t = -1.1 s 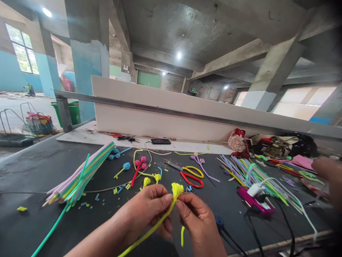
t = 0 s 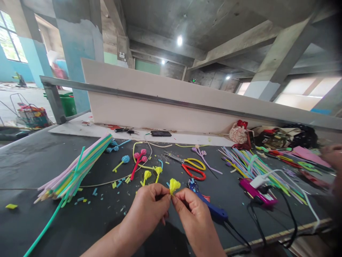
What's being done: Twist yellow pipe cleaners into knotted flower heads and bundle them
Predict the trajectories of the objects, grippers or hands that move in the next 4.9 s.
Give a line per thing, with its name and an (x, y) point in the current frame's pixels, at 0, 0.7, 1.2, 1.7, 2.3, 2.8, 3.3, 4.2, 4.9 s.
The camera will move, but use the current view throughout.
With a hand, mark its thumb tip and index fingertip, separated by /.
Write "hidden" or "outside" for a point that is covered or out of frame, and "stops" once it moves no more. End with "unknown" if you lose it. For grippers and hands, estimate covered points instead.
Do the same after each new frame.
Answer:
yellow pipe cleaner flower with long stems: (173, 189) (170, 187) (180, 204) (184, 212) (183, 203) (180, 204) (178, 203) (182, 203) (190, 186)
left hand: (169, 198)/(170, 205) (167, 193)/(167, 200) (171, 209)/(173, 215) (174, 218)/(172, 223) (163, 196)/(169, 193) (170, 209)/(176, 212) (173, 200)/(169, 212) (175, 206)/(178, 212) (189, 188)/(182, 194)
right hand: (173, 195)/(174, 208) (171, 196)/(170, 206) (177, 210)/(174, 192) (182, 219)/(180, 215) (180, 203)/(183, 199) (176, 202)/(179, 201) (174, 206)/(175, 205) (176, 206)/(178, 195) (185, 190)/(186, 184)

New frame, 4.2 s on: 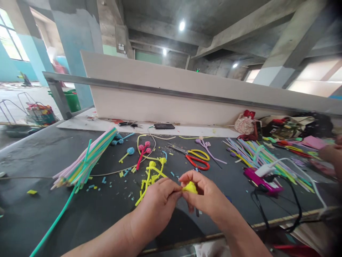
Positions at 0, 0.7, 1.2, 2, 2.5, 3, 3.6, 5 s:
yellow pipe cleaner flower with long stems: (186, 189) (195, 173) (189, 175) (182, 180) (182, 188) (181, 186) (181, 188) (187, 178)
left hand: (181, 192)/(183, 198) (194, 175)/(187, 180) (185, 180)/(185, 185) (178, 179)/(184, 173) (178, 180)/(189, 180) (178, 177)/(184, 179) (180, 182)/(188, 179) (188, 181)/(181, 182)
right hand: (181, 192)/(183, 182) (190, 177)/(191, 172) (186, 175)/(186, 175) (187, 183)/(179, 181) (178, 190)/(182, 201) (177, 191)/(181, 199) (175, 192)/(179, 202) (185, 178)/(185, 185)

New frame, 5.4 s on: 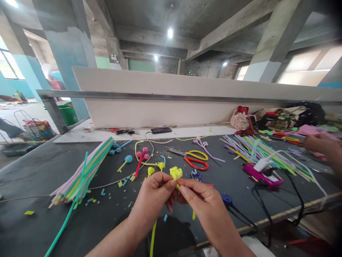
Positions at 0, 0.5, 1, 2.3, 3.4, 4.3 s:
yellow pipe cleaner flower with long stems: (176, 178) (181, 181) (181, 181) (184, 183) (190, 180) (164, 197)
left hand: (179, 180)/(175, 189) (182, 185)/(177, 193) (181, 187)/(177, 193) (185, 191)/(176, 196) (182, 195)/(182, 192) (170, 208)/(163, 209)
right hand: (179, 186)/(175, 184) (179, 184)/(180, 184) (179, 186)/(181, 185) (182, 188)/(184, 191) (189, 186)/(189, 193) (168, 204)/(170, 208)

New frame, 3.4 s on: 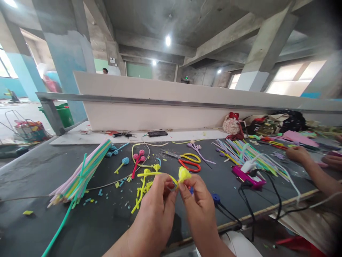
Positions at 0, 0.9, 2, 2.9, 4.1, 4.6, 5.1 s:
yellow pipe cleaner flower with long stems: (182, 178) (158, 192) (153, 200) (171, 199) (173, 206) (172, 208) (172, 240)
left hand: (175, 192)/(175, 189) (163, 200)/(157, 203) (155, 206)/(151, 215) (168, 214)/(169, 212) (170, 213)/(170, 222) (169, 213)/(167, 228) (173, 243)/(173, 254)
right hand: (180, 184)/(181, 189) (162, 199)/(163, 202) (163, 207)/(160, 214) (168, 203)/(167, 204) (172, 212)/(171, 208) (168, 212)/(170, 218) (171, 243)/(173, 249)

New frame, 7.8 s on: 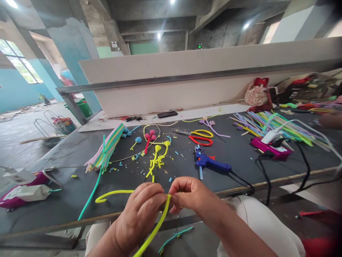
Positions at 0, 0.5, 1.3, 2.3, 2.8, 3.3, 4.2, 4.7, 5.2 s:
yellow pipe cleaner flower with long stems: (169, 196) (164, 197) (164, 198) (159, 212) (156, 207) (158, 202) (144, 217) (146, 234) (145, 237)
left hand: (160, 203)/(169, 201) (156, 204)/(164, 204) (161, 197)/(159, 201) (155, 210)/(156, 218) (155, 209)/(153, 215) (152, 202)/(158, 210) (148, 222)/(138, 225) (134, 231)/(147, 237) (131, 237)/(146, 237)
right hand: (168, 196)/(172, 197) (165, 198)/(167, 201) (169, 199)/(167, 205) (166, 210)/(165, 217) (158, 206)/(158, 211) (158, 204)/(161, 205) (151, 230)/(144, 234) (148, 231)/(150, 246) (147, 240)/(147, 248)

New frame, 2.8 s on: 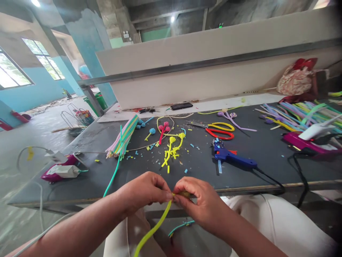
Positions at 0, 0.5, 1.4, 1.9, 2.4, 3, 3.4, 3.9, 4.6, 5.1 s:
yellow pipe cleaner flower with long stems: (174, 196) (176, 192) (162, 203) (166, 219) (165, 221) (157, 215) (164, 229) (161, 226) (165, 246) (167, 240)
left hand: (174, 198)/(171, 203) (171, 191)/(177, 198) (166, 208)/(156, 209) (155, 215)/(167, 221) (151, 219)/(166, 221) (160, 218)/(151, 225) (157, 225)/(159, 234) (154, 229)/(164, 234) (158, 240)/(156, 253) (159, 238)/(167, 244)
right hand: (176, 195)/(176, 200) (176, 193)/(179, 194) (170, 216)/(163, 218) (169, 217)/(170, 230) (167, 224)/(168, 232) (166, 227)/(162, 233) (166, 211)/(164, 238) (165, 231)/(169, 245) (164, 219)/(164, 247) (166, 239)/(166, 256)

